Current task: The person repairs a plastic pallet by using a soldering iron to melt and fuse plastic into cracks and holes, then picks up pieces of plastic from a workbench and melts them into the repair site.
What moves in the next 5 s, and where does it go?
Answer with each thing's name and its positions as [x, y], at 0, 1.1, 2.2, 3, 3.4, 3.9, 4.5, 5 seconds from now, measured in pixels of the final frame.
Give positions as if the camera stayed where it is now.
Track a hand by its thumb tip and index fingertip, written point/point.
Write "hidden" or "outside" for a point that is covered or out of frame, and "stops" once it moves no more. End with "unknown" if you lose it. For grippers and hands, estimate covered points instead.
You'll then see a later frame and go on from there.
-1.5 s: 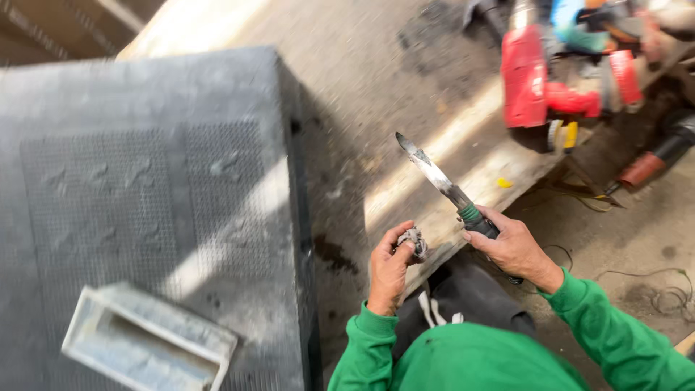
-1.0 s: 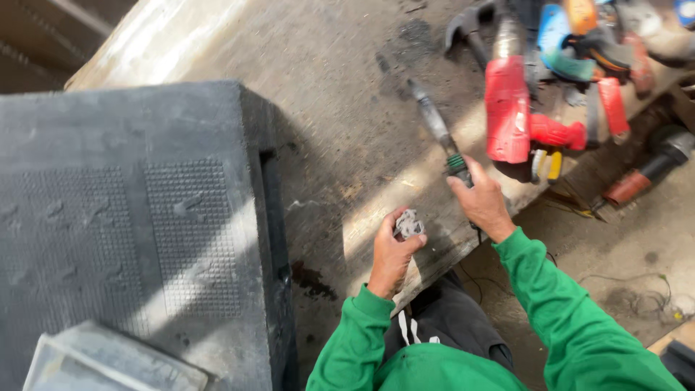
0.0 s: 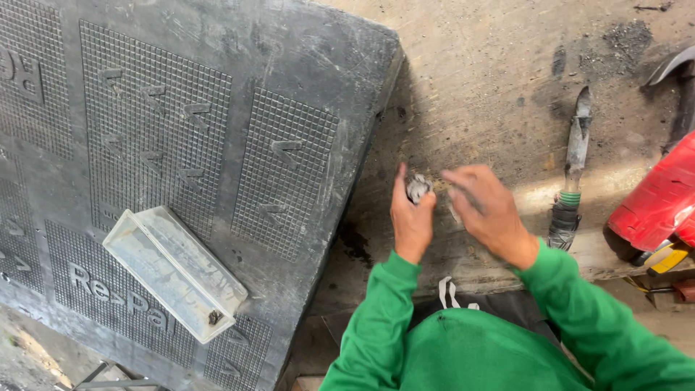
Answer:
crumpled gray rag: [418, 189] [230, 276] outside stops
large dark gray plastic pallet: [163, 174] [163, 174] [62, 301] [50, 332] [74, 376] [126, 370] outside outside
left hand: [429, 194]/[403, 166] [173, 314]/[146, 315] [295, 275]/[268, 254] [308, 248]/[264, 225] [313, 266]/[270, 245] [346, 335]/[312, 317] outside outside
right hand: [454, 193]/[449, 172] [214, 294]/[198, 286] [193, 149]/[174, 117] [146, 174]/[166, 136] [155, 185]/[186, 156] [252, 220]/[272, 201] [321, 335]/[329, 304] [328, 359]/[329, 339]

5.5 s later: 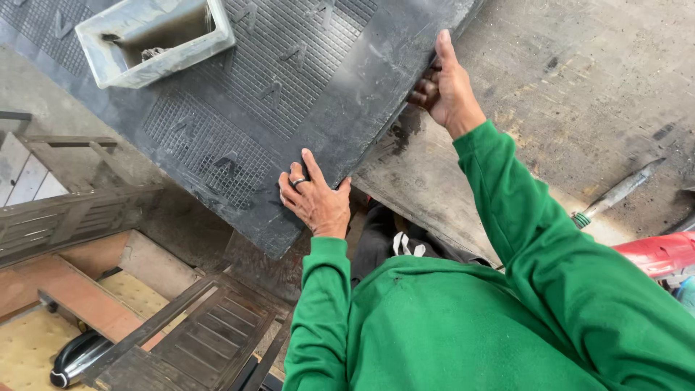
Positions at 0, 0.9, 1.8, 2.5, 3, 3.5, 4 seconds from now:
large dark gray plastic pallet: [244, 81] [224, 85] [169, 98] [167, 73] [188, 72] [137, 66] [131, 71]
left hand: [350, 179]/[305, 153] [336, 182]/[294, 165] [172, 179]/[164, 164] [166, 175]/[153, 160] [242, 176]/[237, 174] [197, 156]/[234, 156] [189, 142]/[228, 151]
right hand: [446, 35]/[426, 58] [414, 45]/[387, 52] [275, 98]/[270, 99] [270, 115]/[260, 114] [299, 131]/[297, 146] [385, 21]/[379, 18] [376, 30]/[367, 27]

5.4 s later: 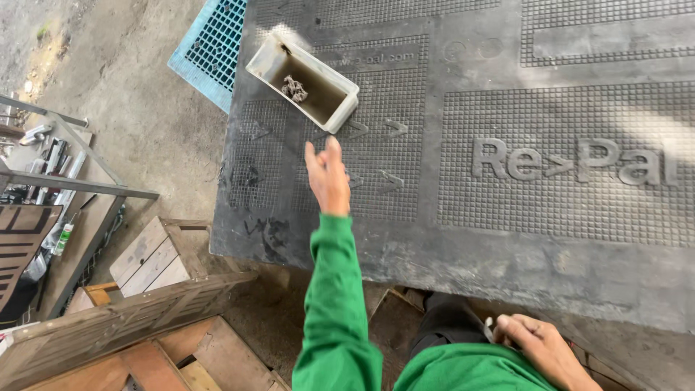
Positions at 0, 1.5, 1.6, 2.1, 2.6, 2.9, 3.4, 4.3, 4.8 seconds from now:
soldering iron with green collar: outside outside outside outside outside [617, 328] [622, 285] [637, 344] outside
translucent rectangular plastic tub: [302, 83] [483, 158] [468, 171] stops
left hand: [334, 144]/[314, 144] [550, 193]/[490, 176] [569, 202]/[509, 183] [548, 335]/[544, 313] [509, 308]/[508, 299] [501, 278]/[525, 289] [518, 269]/[536, 270] [510, 341]/[518, 337] outside
right hand: [506, 314]/[504, 332] [547, 298]/[544, 310] [568, 319]/[564, 333] outside outside [547, 322]/[556, 320] [562, 280]/[567, 288] [586, 351]/[595, 357] outside

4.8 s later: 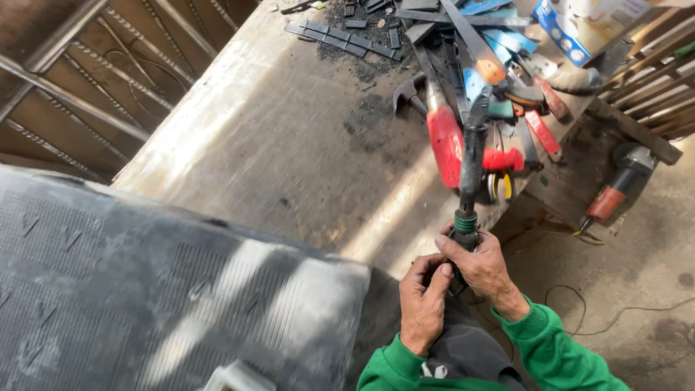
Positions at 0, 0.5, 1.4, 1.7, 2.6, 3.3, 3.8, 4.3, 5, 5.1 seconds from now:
soldering iron with green collar: [469, 195] [541, 97] [556, 77] [558, 76] [537, 78] [529, 78] [535, 75] [537, 78] [532, 76] [528, 74]
short black plastic piece: hidden hidden hidden hidden hidden hidden hidden [459, 52] [475, 48] [475, 48]
left hand: [446, 266]/[450, 260] [492, 178]/[489, 180] [465, 66]/[464, 67] [448, 42]/[443, 44] [455, 65]/[448, 51] [460, 68]/[455, 58] [473, 65]/[457, 54] [443, 69]/[438, 77] [428, 63]/[426, 53] [431, 64]/[430, 53]
right hand: [441, 242]/[444, 235] [489, 173]/[487, 175] [496, 155]/[493, 157] [495, 154]/[492, 156] [482, 153]/[480, 156] [479, 149]/[476, 153] stops

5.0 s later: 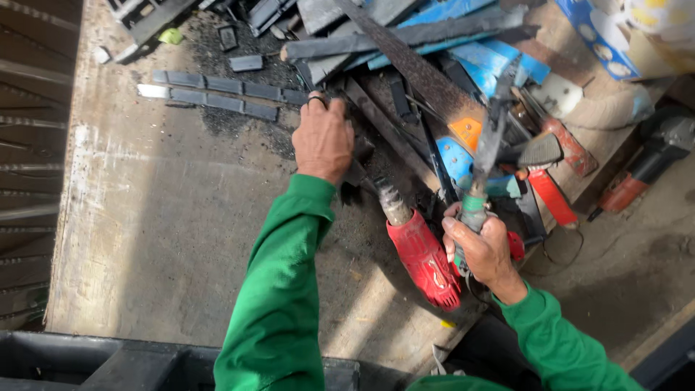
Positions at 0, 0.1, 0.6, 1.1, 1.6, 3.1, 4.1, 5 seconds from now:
soldering iron with green collar: [480, 179] [474, 175] [475, 173] [471, 170] [469, 175] [386, 265] outside [412, 354]
long gray plastic strip: hidden hidden hidden hidden hidden outside outside [302, 383]
left hand: [350, 120]/[343, 105] [354, 120]/[348, 103] [381, 119]/[361, 96] [364, 127]/[375, 116] [356, 126]/[369, 115] outside outside outside
right hand: [449, 223]/[445, 222] [446, 223]/[443, 220] [445, 221]/[442, 217] [444, 222]/[440, 217] [443, 225]/[439, 220] [378, 319]/[380, 316] outside outside/[409, 385]

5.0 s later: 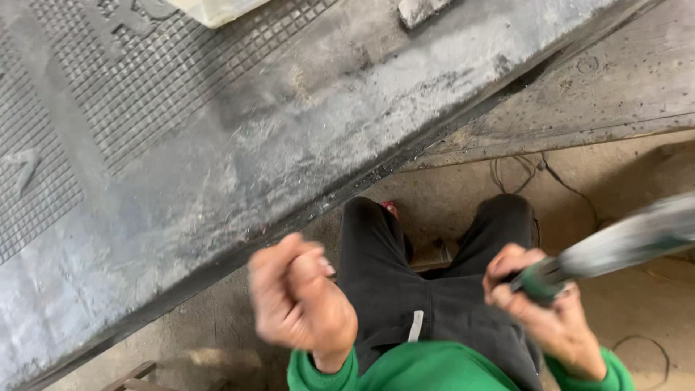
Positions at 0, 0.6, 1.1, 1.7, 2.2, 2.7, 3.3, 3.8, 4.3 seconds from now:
soldering iron with green collar: [603, 255] [521, 283] [510, 276] [497, 269] [523, 292] [487, 284] [466, 267] [464, 252] [468, 241]
left hand: [307, 253]/[297, 234] [427, 237]/[368, 193] [399, 223]/[373, 216] [427, 235]/[375, 194] [475, 282]/[463, 246] [383, 216]/[387, 211] [380, 239]/[387, 230] [383, 237]/[390, 242] [447, 271]/[466, 266]
right hand: [495, 295]/[499, 276] [503, 338]/[500, 316] unknown

